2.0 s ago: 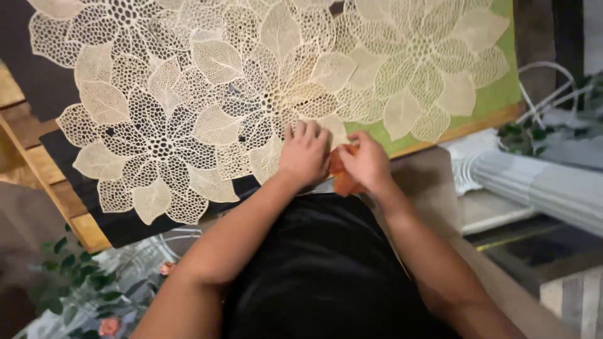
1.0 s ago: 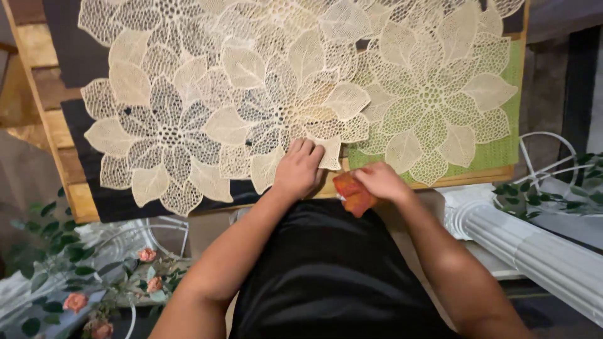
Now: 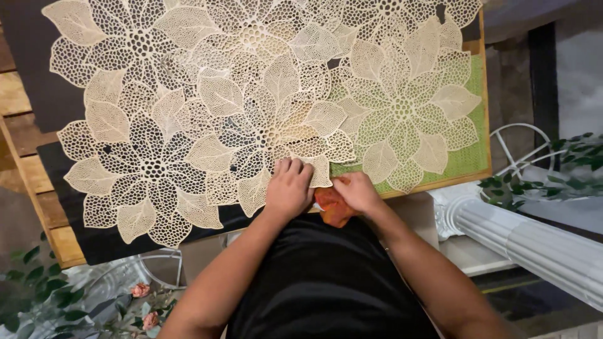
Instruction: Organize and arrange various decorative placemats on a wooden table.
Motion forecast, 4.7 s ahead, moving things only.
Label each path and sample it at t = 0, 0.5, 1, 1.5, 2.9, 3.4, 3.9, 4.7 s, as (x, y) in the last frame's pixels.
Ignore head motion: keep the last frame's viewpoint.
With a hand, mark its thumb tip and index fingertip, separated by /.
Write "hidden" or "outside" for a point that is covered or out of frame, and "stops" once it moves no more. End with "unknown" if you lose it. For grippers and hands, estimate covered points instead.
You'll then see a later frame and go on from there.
orange cleaning cloth: (334, 206) (366, 200) (303, 99) (313, 103) (358, 101) (269, 132) (195, 155) (172, 157)
left hand: (312, 186)/(309, 171) (314, 187)/(308, 169) (308, 180)/(272, 140) (310, 181)/(274, 141) (275, 183)/(260, 158) (145, 203)/(131, 182) (131, 268)/(117, 207) (142, 244)/(118, 203)
right hand: (334, 180)/(334, 182) (358, 189)/(349, 184) (308, 117)/(308, 91) (317, 126)/(310, 101) (370, 99)/(370, 89) (276, 133)/(277, 112) (202, 161)/(194, 137) (178, 167)/(176, 136)

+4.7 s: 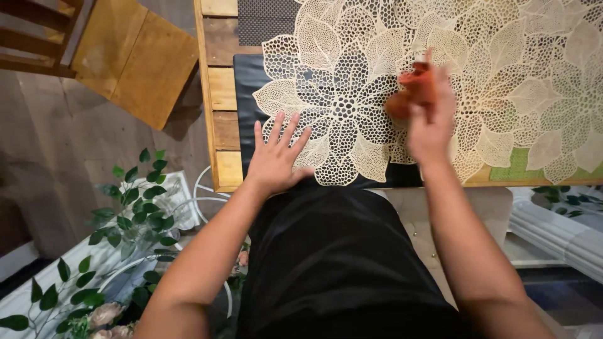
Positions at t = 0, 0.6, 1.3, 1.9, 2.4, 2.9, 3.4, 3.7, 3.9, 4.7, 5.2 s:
orange cleaning cloth: (415, 91) (361, 115) (348, 130) (345, 129) (351, 133) (360, 136) (337, 93) (352, 140) (356, 149) (369, 162) (360, 169)
left hand: (310, 176)/(308, 129) (310, 166)/(301, 120) (310, 167)/(301, 122) (309, 168)/(300, 122) (307, 164)/(301, 120) (298, 161)/(289, 114) (298, 160)/(290, 112) (297, 158)/(290, 112) (301, 164)/(295, 116) (306, 169)/(308, 118) (300, 171)/(320, 113)
right hand: (415, 103)/(438, 69) (344, 142)/(337, 116) (329, 158)/(322, 127) (329, 148)/(320, 126) (330, 158)/(325, 140) (347, 136)/(346, 123) (312, 104)/(323, 72) (336, 147)/(334, 132) (365, 151)/(363, 144) (389, 162)/(420, 178) (375, 165)/(410, 178)

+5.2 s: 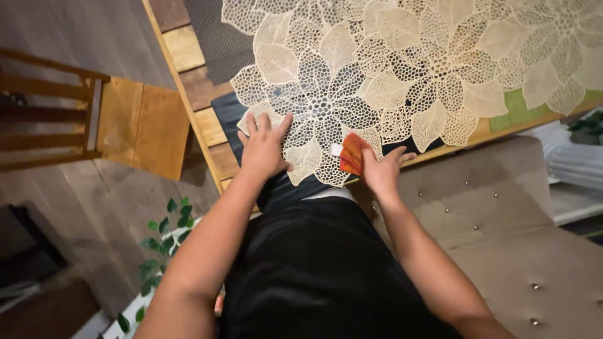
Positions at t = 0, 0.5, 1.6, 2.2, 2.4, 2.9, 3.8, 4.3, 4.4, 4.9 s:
orange cleaning cloth: (354, 154) (356, 162) (278, 66) (295, 118) (303, 136) (304, 141) (222, 154) (199, 155) (198, 147) (150, 77)
left hand: (291, 172)/(291, 113) (290, 174)/(291, 114) (290, 173)/(275, 116) (287, 174)/(272, 125) (290, 174)/(274, 122) (261, 170)/(256, 135) (192, 182)/(197, 157) (194, 162)/(189, 155) (190, 153)/(185, 150) (140, 80)/(135, 81)
right hand: (366, 146)/(407, 148) (366, 151)/(395, 143) (292, 88)/(288, 65) (290, 140)/(287, 121) (297, 158)/(295, 140) (297, 160)/(294, 139) (214, 182)/(221, 156) (193, 181)/(193, 157) (191, 173)/(191, 150) (150, 122)/(147, 86)

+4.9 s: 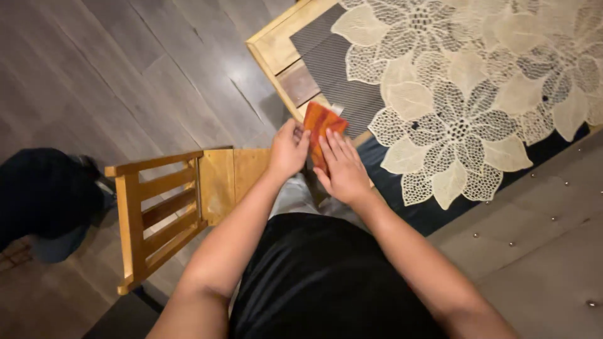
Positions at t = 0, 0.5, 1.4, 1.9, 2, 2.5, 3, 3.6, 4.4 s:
orange cleaning cloth: (323, 129) (294, 42) (388, 199) (386, 194) (380, 181) (319, 103) (289, 85) (347, 210) (364, 212)
left hand: (308, 132)/(303, 132) (272, 107)/(265, 97) (369, 180)/(364, 178) (364, 181)/(353, 180) (360, 181)/(349, 180) (303, 133)/(297, 110) (272, 126)/(262, 107) (335, 206)/(327, 209) (345, 211)/(337, 214)
right hand: (318, 171)/(322, 138) (285, 86)/(290, 45) (388, 228)/(390, 204) (384, 220)/(386, 196) (376, 209)/(377, 183) (314, 138)/(311, 107) (287, 112)/(279, 70) (345, 231)/(342, 205) (358, 234)/(354, 207)

